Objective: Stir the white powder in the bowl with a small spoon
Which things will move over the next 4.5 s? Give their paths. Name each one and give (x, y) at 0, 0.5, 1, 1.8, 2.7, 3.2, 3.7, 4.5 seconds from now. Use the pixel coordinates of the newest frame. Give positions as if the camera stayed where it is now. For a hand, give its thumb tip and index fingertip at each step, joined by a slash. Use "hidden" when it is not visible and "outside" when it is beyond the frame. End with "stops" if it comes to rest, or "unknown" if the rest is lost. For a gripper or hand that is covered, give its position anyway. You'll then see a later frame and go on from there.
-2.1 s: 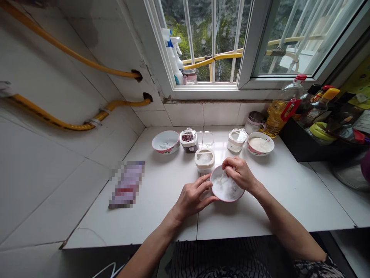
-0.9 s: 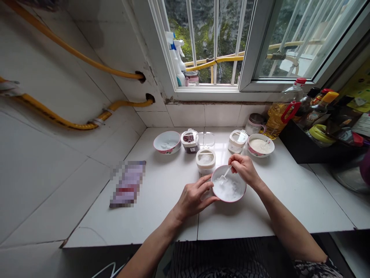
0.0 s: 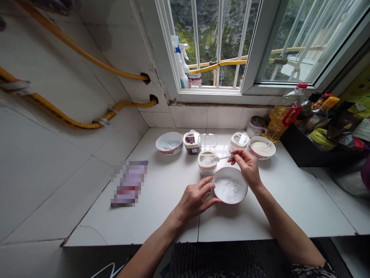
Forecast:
small white plastic spoon: (223, 158) (227, 168) (228, 174) (228, 173) (222, 159) (227, 173) stops
right hand: (234, 154)/(231, 154) (236, 161)/(231, 164) (234, 168)/(230, 172) (236, 164)/(232, 167) (234, 159)/(228, 160) (233, 167)/(228, 172) stops

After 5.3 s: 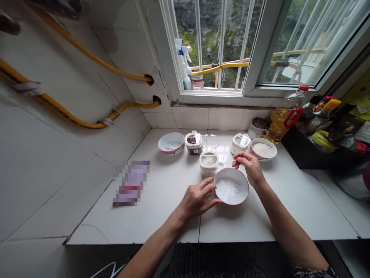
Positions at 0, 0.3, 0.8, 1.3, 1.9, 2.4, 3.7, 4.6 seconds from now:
small white plastic spoon: (227, 165) (219, 160) (229, 173) (229, 177) (230, 176) (229, 177) (227, 166) (230, 177)
right hand: (236, 157)/(234, 159) (228, 162)/(222, 164) (234, 166)/(231, 171) (235, 169)/(231, 175) (236, 168)/(232, 172) (235, 169)/(232, 173) (235, 158)/(233, 160) (235, 171)/(231, 176)

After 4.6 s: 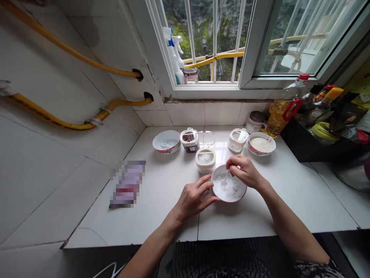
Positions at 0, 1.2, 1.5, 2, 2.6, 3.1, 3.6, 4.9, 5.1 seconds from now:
small white plastic spoon: (227, 174) (224, 160) (215, 157) (227, 170) (221, 176) (227, 172) (218, 154) (229, 163) (231, 174)
right hand: (232, 167)/(228, 172) (233, 153)/(231, 154) (225, 161)/(218, 162) (232, 163)/(228, 167) (229, 169)/(224, 174) (233, 163)/(230, 165) (230, 150)/(228, 151) (239, 153)/(235, 156) (237, 166)/(233, 171)

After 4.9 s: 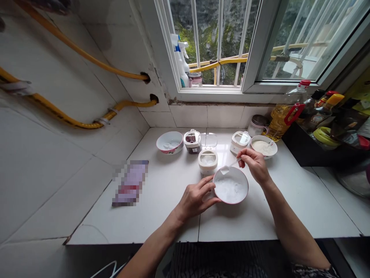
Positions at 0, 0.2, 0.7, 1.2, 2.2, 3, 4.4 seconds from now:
small white plastic spoon: (231, 165) (233, 176) (232, 178) (232, 175) (229, 169) (228, 175) (224, 176)
right hand: (241, 155)/(237, 158) (239, 168)/(234, 173) (237, 168)/(234, 172) (236, 164)/(234, 167) (238, 160)/(234, 164) (234, 166)/(231, 168) (231, 169)/(227, 174)

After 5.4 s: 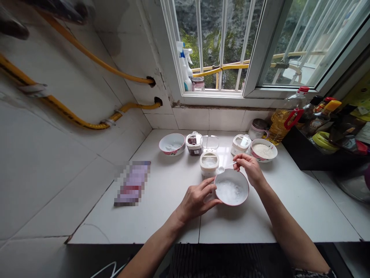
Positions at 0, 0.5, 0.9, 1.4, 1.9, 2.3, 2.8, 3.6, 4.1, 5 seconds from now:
small white plastic spoon: (228, 167) (223, 159) (225, 177) (227, 177) (230, 176) (223, 157) (230, 173) (229, 178) (231, 174) (228, 176)
right hand: (235, 160)/(234, 161) (234, 159)/(231, 160) (232, 170)/(228, 175) (233, 172)/(229, 176) (236, 166)/(234, 169) (234, 158)/(230, 159) (237, 165)/(234, 169) (235, 170)/(232, 174) (237, 165)/(235, 167) (235, 168)/(232, 174)

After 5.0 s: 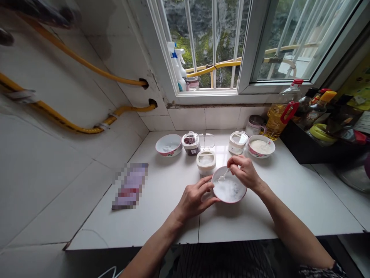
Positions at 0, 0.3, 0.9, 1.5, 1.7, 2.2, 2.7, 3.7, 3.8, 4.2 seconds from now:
small white plastic spoon: (225, 173) (222, 178) (225, 176) (227, 173) (224, 168) (216, 160) (227, 175) (223, 163) (221, 158) (221, 160)
right hand: (233, 165)/(229, 171) (229, 170)/(225, 175) (230, 169)/(227, 173) (233, 164)/(230, 167) (232, 161)/(230, 162) (226, 162)/(219, 164) (232, 167)/(228, 173) (232, 158)/(229, 159) (231, 156)/(228, 156) (233, 159)/(228, 160)

